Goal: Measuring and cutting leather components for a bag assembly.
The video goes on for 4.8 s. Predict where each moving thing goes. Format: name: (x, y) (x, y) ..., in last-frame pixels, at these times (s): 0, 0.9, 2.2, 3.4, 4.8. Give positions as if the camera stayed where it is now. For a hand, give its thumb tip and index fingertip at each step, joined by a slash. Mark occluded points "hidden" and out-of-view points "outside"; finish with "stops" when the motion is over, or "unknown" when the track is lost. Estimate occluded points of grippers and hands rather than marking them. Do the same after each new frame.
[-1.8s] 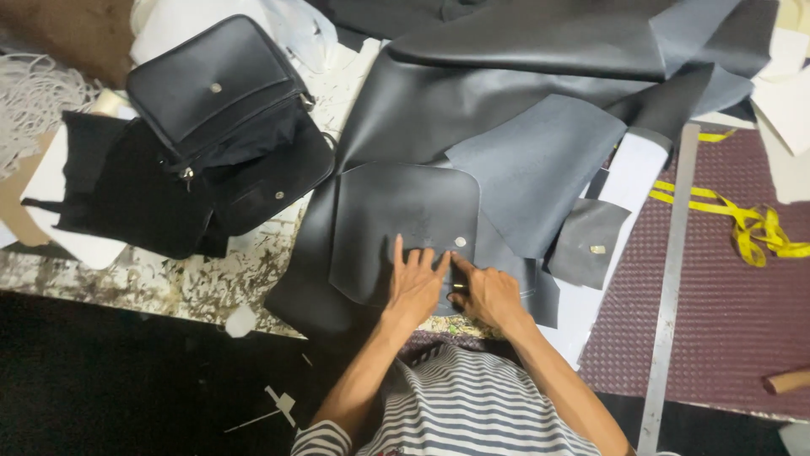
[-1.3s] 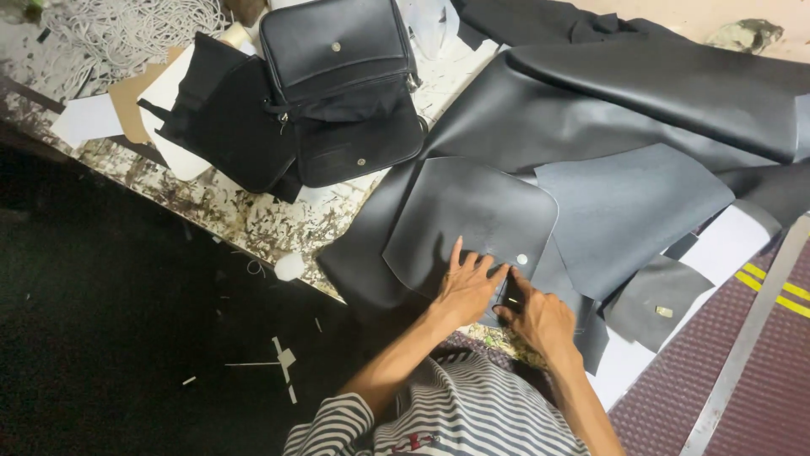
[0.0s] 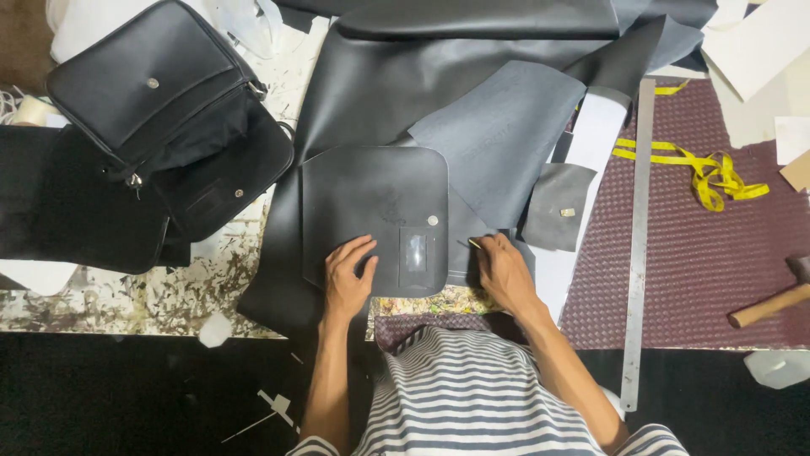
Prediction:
small black leather frame with clear window: (416, 256) (417, 253) (413, 245) (437, 253) (391, 211)
thin yellow marking pen refill: (476, 244) (460, 244) (459, 244) hidden (472, 261)
left hand: (375, 258)/(377, 243) (409, 265)/(393, 236) (407, 239)/(403, 233) (426, 239)/(425, 225) (402, 225)/(393, 213)
right hand: (476, 255)/(474, 246) (465, 255)/(467, 246) (463, 254)/(464, 240) (465, 243)/(462, 237) (787, 281)/(809, 287)

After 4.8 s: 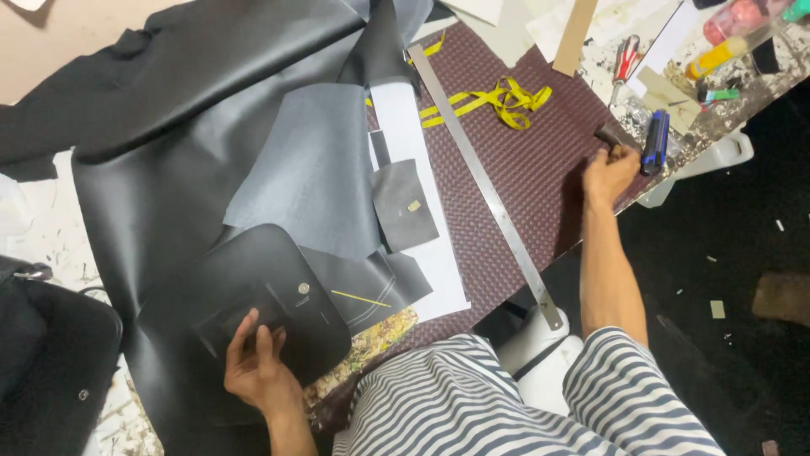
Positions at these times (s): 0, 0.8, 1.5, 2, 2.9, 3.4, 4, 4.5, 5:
small black leather frame with clear window: (240, 324) (236, 249) (240, 271) (254, 299) (243, 291) (269, 291) (227, 306) (220, 314) (222, 317)
blue and black utility knife: (654, 142) (653, 144) (629, 156) (361, 254) (335, 300) (316, 284) (309, 314) (315, 347) (310, 341)
left hand: (262, 326)/(249, 319) (260, 256)/(243, 243) (265, 278)/(251, 263) (276, 308)/(259, 295) (283, 302)/(254, 288) (307, 314)/(300, 313) (267, 308)/(243, 285) (272, 310)/(235, 291) (273, 311)/(233, 295)
right hand: (603, 152)/(619, 147) (643, 164)/(665, 174) (627, 166)/(615, 158) (396, 272)/(381, 218) (352, 299)/(357, 272) (322, 288)/(341, 265) (361, 273)/(332, 266) (345, 316)/(338, 295) (340, 313)/(334, 293)

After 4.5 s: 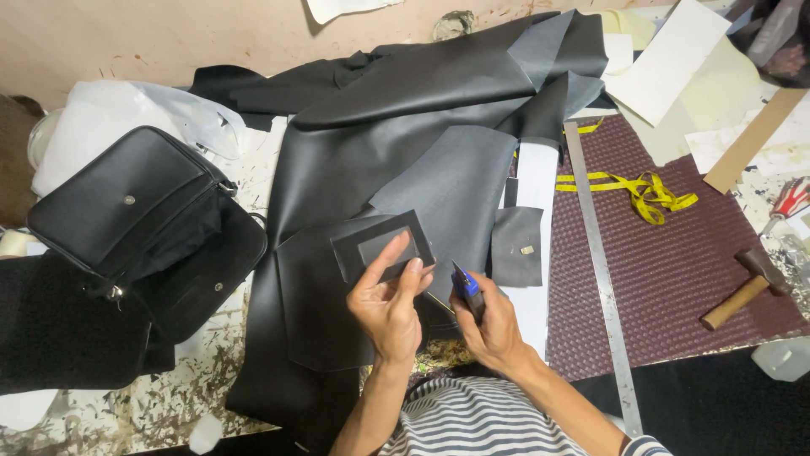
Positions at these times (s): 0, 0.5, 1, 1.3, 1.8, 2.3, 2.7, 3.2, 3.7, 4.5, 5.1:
small black leather frame with clear window: (382, 248) (383, 251) (387, 249) (390, 249) (411, 253) (443, 290) (436, 289) (406, 264) (408, 236) (424, 228) (427, 231)
blue and black utility knife: (467, 290) (457, 289) (456, 287) (456, 287) (503, 272) (511, 250) (494, 254) (463, 305) (457, 276) (457, 269) (454, 269)
left hand: (420, 262)/(397, 237) (421, 263)/(396, 239) (423, 264)/(399, 240) (423, 263)/(400, 240) (431, 271)/(422, 246) (409, 297)/(411, 271) (426, 281)/(427, 272) (418, 274)/(421, 268) (419, 247)/(423, 240) (422, 242)/(428, 233) (421, 242)/(428, 234)
right hand: (457, 302)/(459, 282) (450, 301)/(454, 281) (448, 299)/(451, 280) (446, 299)/(449, 280) (460, 279)/(475, 263) (470, 272)/(481, 260) (456, 278)/(470, 262) (472, 318)/(465, 291) (460, 291)/(460, 269) (452, 283)/(455, 263) (457, 285)/(456, 263)

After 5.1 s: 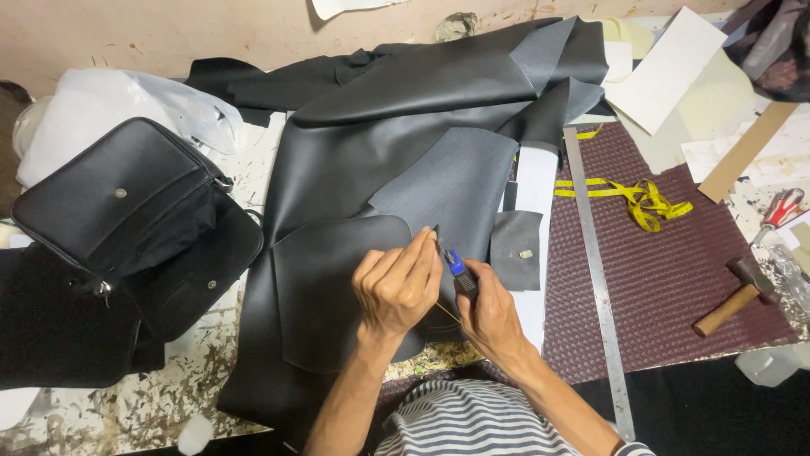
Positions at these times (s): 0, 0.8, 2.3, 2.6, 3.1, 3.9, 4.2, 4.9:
black leather flap panel with metal snap: (342, 291) (342, 291) (342, 291) (342, 291) (342, 291) (350, 293) (345, 295) (355, 301)
small black leather frame with clear window: (433, 232) (432, 235) (367, 296) stops
thin yellow marking pen refill: (448, 313) (448, 313) (448, 313) (448, 313) (448, 313) (407, 309) (405, 303) (399, 295)
blue and black utility knife: (458, 270) (457, 268) (642, 272) (632, 271) (624, 286) stops
left hand: (429, 243)/(437, 235) (425, 244)/(434, 235) (374, 327)/(379, 313) (381, 335)/(385, 321) (363, 357)/(365, 339) (306, 311)/(289, 305) (299, 314)/(292, 300) (307, 321)/(299, 313)
right hand: (460, 286)/(460, 264) (461, 284)/(460, 262) (623, 281)/(652, 275) (613, 287)/(645, 270) (520, 305)/(525, 292) (455, 317)/(460, 302) (454, 307)/(456, 298) (430, 299)/(436, 299)

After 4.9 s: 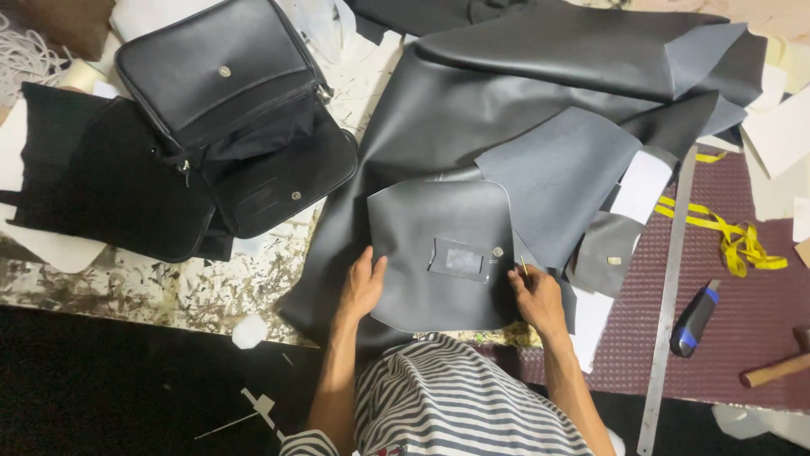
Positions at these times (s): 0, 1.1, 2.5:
black leather flap panel with metal snap: (443, 253) (189, 196) (208, 198)
small black leather frame with clear window: (459, 260) (211, 171) hidden
thin yellow marking pen refill: (523, 266) (465, 231) (585, 317)
left hand: (384, 257)/(371, 247) (188, 246)/(159, 252) (347, 213)/(328, 201)
right hand: (512, 273)/(512, 274) (454, 239)/(456, 232) (569, 306)/(585, 307)

